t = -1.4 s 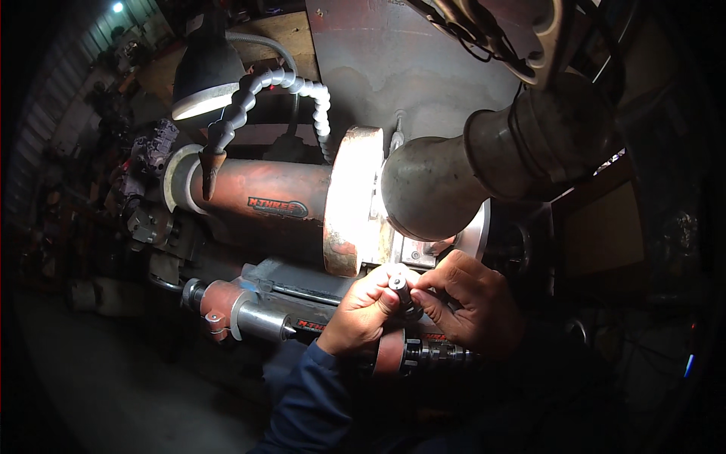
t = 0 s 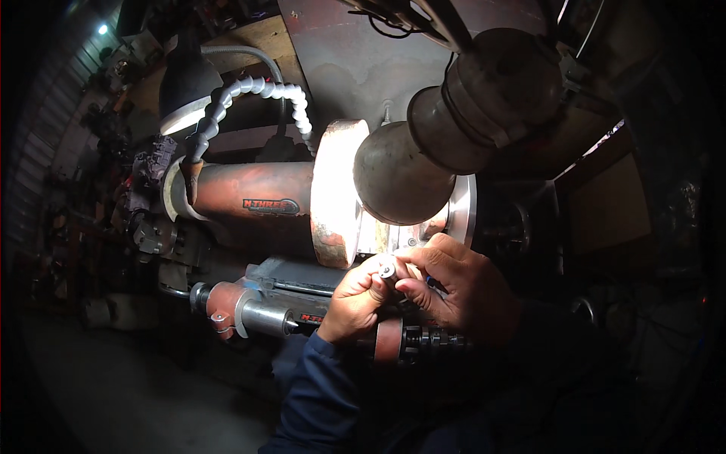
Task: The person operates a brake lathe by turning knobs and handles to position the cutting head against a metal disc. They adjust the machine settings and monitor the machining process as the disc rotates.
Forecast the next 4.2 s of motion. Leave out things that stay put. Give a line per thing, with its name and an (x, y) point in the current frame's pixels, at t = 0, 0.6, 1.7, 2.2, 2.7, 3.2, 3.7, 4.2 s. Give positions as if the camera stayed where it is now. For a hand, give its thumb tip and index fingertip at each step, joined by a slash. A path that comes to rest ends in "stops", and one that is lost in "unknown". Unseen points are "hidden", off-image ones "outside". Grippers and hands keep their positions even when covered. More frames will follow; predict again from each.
small cylindrical steel part: (388, 277) (394, 282) (394, 274) (390, 274) (403, 277) stops
small blue and black tool: (431, 281) (428, 259) (406, 271) (403, 270) (406, 277) stops
left hand: (384, 277)/(410, 276) (373, 268)/(403, 267) (391, 277)/(400, 258) (404, 280)/(403, 259) (408, 281)/(414, 268) (408, 281)/(411, 267) (405, 282)/(410, 272) (406, 283)/(407, 272)
right hand: (406, 290)/(406, 261) (433, 267)/(413, 248) (409, 285)/(412, 266) (412, 285)/(409, 269) (417, 290)/(414, 277) (411, 292)/(415, 280) (412, 296)/(415, 281) (414, 297)/(417, 280)

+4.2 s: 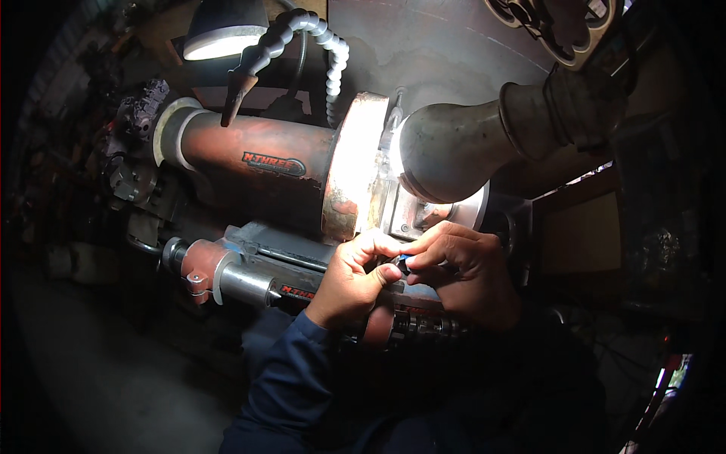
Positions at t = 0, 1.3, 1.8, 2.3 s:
small blue and black tool: (404, 262) hidden (420, 268) (422, 266)
left hand: (399, 267)/(401, 257) (380, 259)/(396, 250) (370, 249)/(392, 238) (376, 250)/(393, 237)
right hand: (410, 281)/(419, 264) (400, 286)/(389, 259) (404, 273)/(398, 238) (405, 271)/(399, 240)

